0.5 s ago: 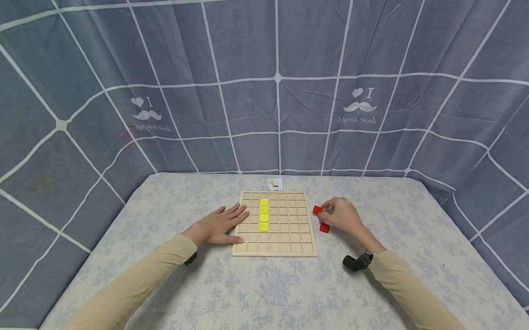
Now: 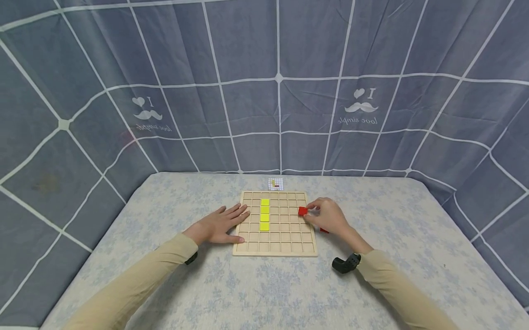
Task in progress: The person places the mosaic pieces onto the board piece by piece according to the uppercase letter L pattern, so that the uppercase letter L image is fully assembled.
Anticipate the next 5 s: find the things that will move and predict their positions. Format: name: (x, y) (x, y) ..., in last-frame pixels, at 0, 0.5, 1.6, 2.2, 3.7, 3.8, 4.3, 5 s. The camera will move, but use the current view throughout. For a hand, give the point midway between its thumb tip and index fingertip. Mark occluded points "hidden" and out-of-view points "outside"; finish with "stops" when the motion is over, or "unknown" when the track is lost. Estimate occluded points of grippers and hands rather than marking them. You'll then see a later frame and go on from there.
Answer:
red square mosaic tile: (303, 212) (286, 218) (275, 226) stops
red square mosaic tile: (325, 230) (325, 230) (325, 230) (325, 230) (325, 227) (325, 227) (325, 227) (314, 223)
right hand: (303, 214) (287, 219) (275, 228) (277, 227) (324, 229) (325, 230) (326, 231) (315, 225)

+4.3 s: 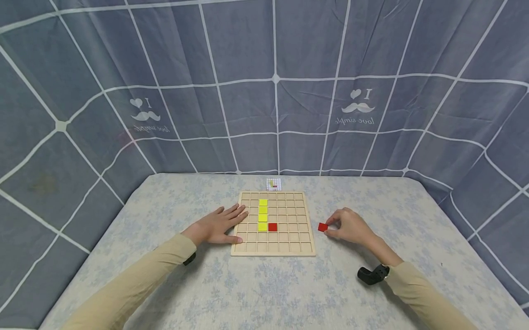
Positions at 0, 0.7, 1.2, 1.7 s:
red square mosaic tile: (322, 226) (312, 222) (296, 223) (286, 225)
right hand: (324, 230) (312, 225) (295, 226) (286, 227)

